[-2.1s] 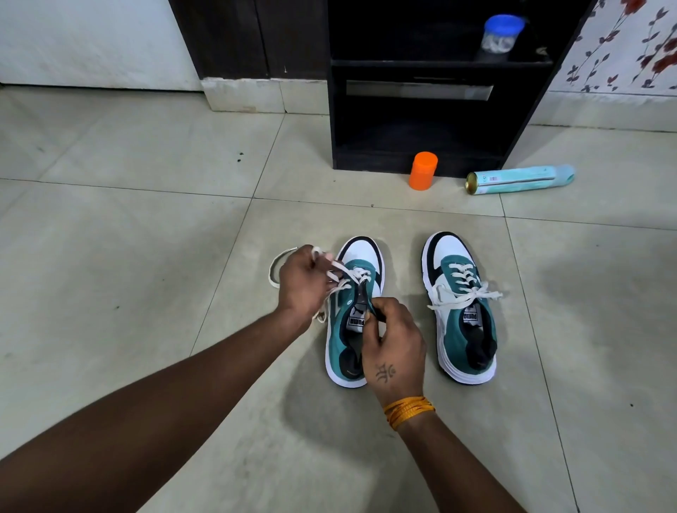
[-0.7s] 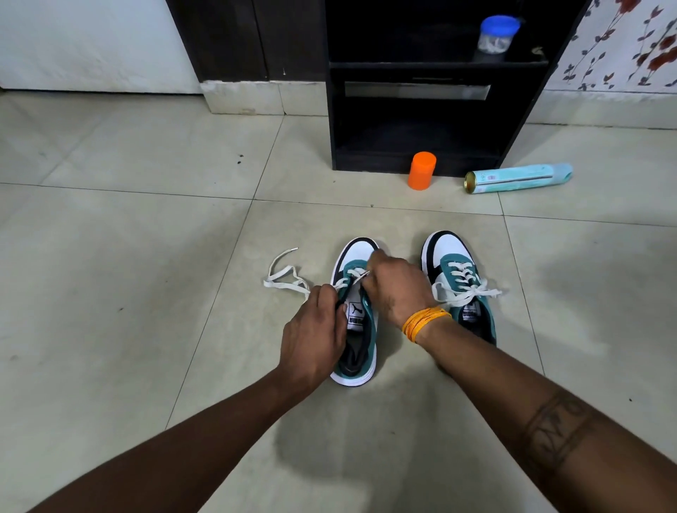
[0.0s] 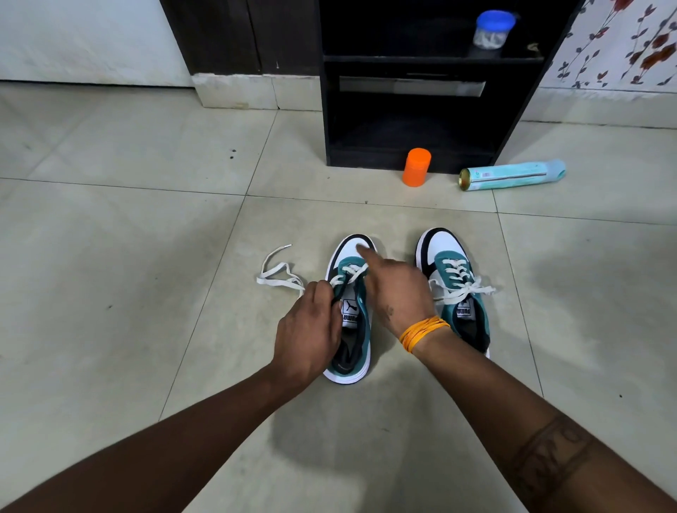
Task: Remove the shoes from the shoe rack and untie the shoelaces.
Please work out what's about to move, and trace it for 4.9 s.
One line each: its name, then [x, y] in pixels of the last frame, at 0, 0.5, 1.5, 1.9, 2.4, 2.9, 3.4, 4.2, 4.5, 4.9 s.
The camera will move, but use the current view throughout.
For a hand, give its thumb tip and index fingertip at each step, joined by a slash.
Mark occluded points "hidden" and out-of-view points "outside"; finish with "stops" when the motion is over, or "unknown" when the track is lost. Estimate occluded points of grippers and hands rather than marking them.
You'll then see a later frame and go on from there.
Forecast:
white shoelace: [338, 277] [338, 277] [339, 276] [339, 276] [340, 276] [344, 274] [358, 275] [353, 272] [358, 271] [348, 268]
left hand: [337, 300]/[327, 304] [337, 300]/[327, 305] [336, 301]/[328, 304] [337, 300]/[328, 303] [337, 301]/[330, 302] [338, 302]/[329, 304] [333, 272]/[346, 269] [336, 259]/[335, 259] [350, 260]/[347, 270] [325, 245]/[329, 255]
right hand: [370, 276]/[359, 257] [373, 275]/[364, 252] [364, 285]/[351, 268] [373, 271]/[363, 262] [368, 276]/[362, 268] [370, 277]/[368, 262] [357, 308]/[363, 290] stops

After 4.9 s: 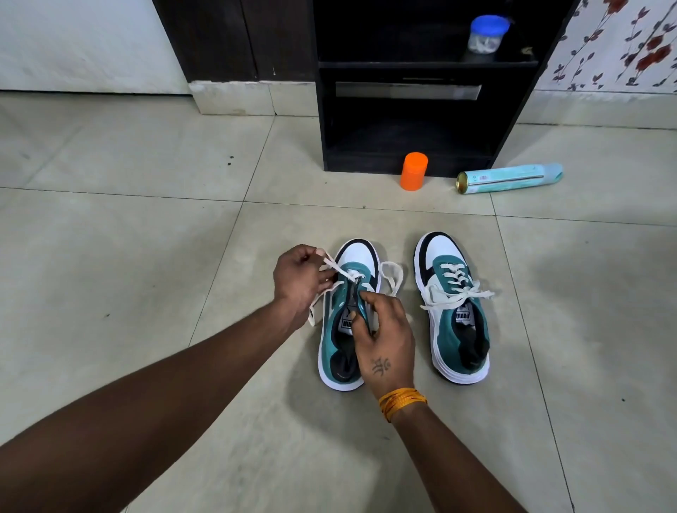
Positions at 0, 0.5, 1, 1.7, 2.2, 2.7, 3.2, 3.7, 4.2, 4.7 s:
white shoelace: [346, 274] [350, 274] [357, 275] [344, 275] [340, 275] [329, 276] [329, 280] [339, 280] [307, 274] [314, 276]
left hand: [323, 251]/[326, 261] [334, 262]/[338, 266] [328, 285]/[343, 275] [330, 261]/[331, 266] [336, 275]/[339, 263] [309, 255]/[314, 257] [316, 262]/[322, 262] [310, 276]/[312, 274] [331, 295]/[330, 291] [333, 312]/[332, 294]
right hand: [359, 316]/[362, 295] [359, 316]/[362, 295] [359, 315]/[359, 295] [358, 316]/[360, 295] [358, 316]/[361, 296] [364, 317]/[362, 295] [366, 318]/[364, 295] [365, 321]/[365, 297] [354, 308]/[364, 300] [358, 277]/[354, 269]

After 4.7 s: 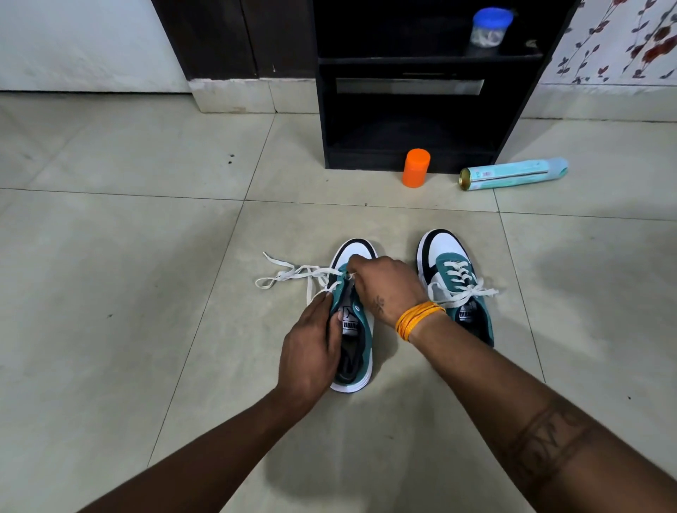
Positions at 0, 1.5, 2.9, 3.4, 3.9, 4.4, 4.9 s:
white shoelace: [316, 275] [313, 274] [338, 276] [338, 274] [338, 274] [331, 274] [332, 273]
right hand: [360, 275]/[356, 267] [371, 288]/[365, 280] [418, 259]/[413, 246] [407, 258]/[407, 253] [405, 258]/[405, 251] [368, 263]/[367, 253] [392, 280]/[391, 270]

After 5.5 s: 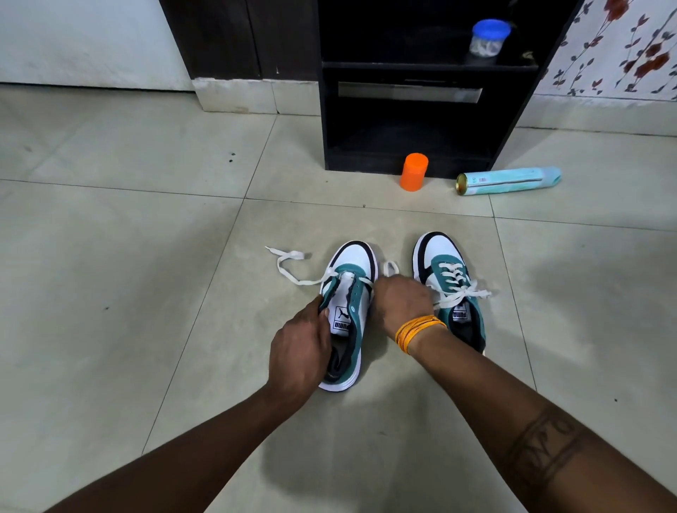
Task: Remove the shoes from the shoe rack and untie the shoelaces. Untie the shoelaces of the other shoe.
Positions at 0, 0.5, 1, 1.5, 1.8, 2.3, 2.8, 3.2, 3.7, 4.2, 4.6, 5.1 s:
white shoelace: [344, 275] [358, 277] [367, 282] [374, 282] [362, 277] [360, 277] [360, 278] [386, 270] [388, 280] [420, 250] [644, 222] [656, 289]
left hand: [321, 311]/[326, 300] [321, 310]/[324, 304] [323, 311]/[323, 308] [322, 310]/[323, 305] [321, 313]/[321, 299] [322, 312]/[320, 295] [324, 312]/[321, 293] [324, 312]/[321, 292] [336, 294]/[325, 276] [417, 209]/[433, 217] [652, 117]/[646, 192] [611, 233]/[638, 253]
right hand: [390, 294]/[386, 288] [390, 299]/[386, 297] [393, 303]/[393, 300] [392, 304]/[390, 299] [381, 288]/[376, 272] [380, 286]/[373, 272] [377, 288]/[374, 278] [383, 298]/[385, 294] [396, 312]/[391, 299] [425, 266]/[438, 271] [633, 179]/[644, 178] [668, 291]/outside

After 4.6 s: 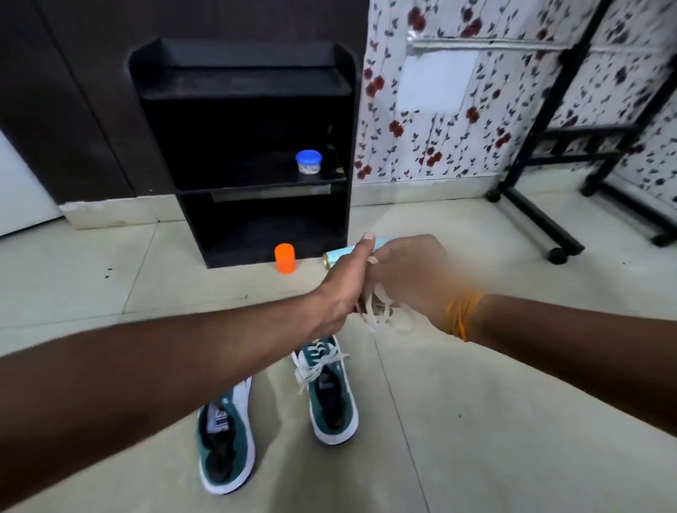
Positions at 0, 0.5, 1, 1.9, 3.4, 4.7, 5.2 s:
teal and white sneaker: [327, 382] [327, 382] [327, 382] [327, 382] [327, 378] [351, 393] [351, 393]
white shoelace: [378, 301] [421, 336] [446, 355] [437, 371] [440, 380] stops
white shoelace: [318, 361] [318, 361] [318, 361] [318, 361] [318, 361] [347, 383] [350, 382]
left hand: [371, 233]/[390, 274] [397, 297]/[413, 308] [414, 310]/[414, 342] [417, 347]/[440, 358] [329, 388]/[324, 387] [303, 402]/[307, 413] [330, 395]/[336, 389]
right hand: [367, 274]/[371, 274] [427, 335]/[430, 326] [433, 370]/[433, 355] [435, 385]/[435, 378] [335, 392]/[346, 378] [400, 396]/[394, 401] [379, 389]/[369, 385]

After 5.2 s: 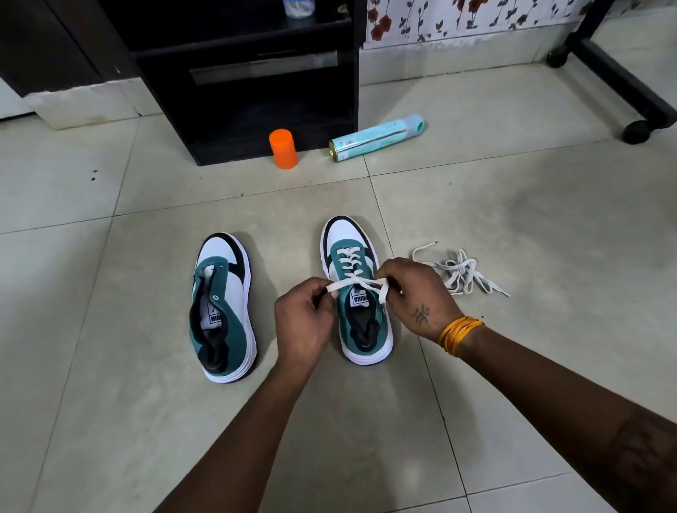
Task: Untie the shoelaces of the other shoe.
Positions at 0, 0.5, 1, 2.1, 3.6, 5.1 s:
left hand: [331, 293]/[338, 286] [331, 292]/[338, 277] [316, 306]/[324, 305] [306, 284]/[311, 284] [351, 278]/[351, 273] [299, 272]/[299, 273]
right hand: [388, 286]/[376, 282] [384, 286]/[375, 274] [400, 294]/[406, 293] [390, 276]/[393, 283] [366, 282]/[362, 276] [392, 275]/[397, 280]

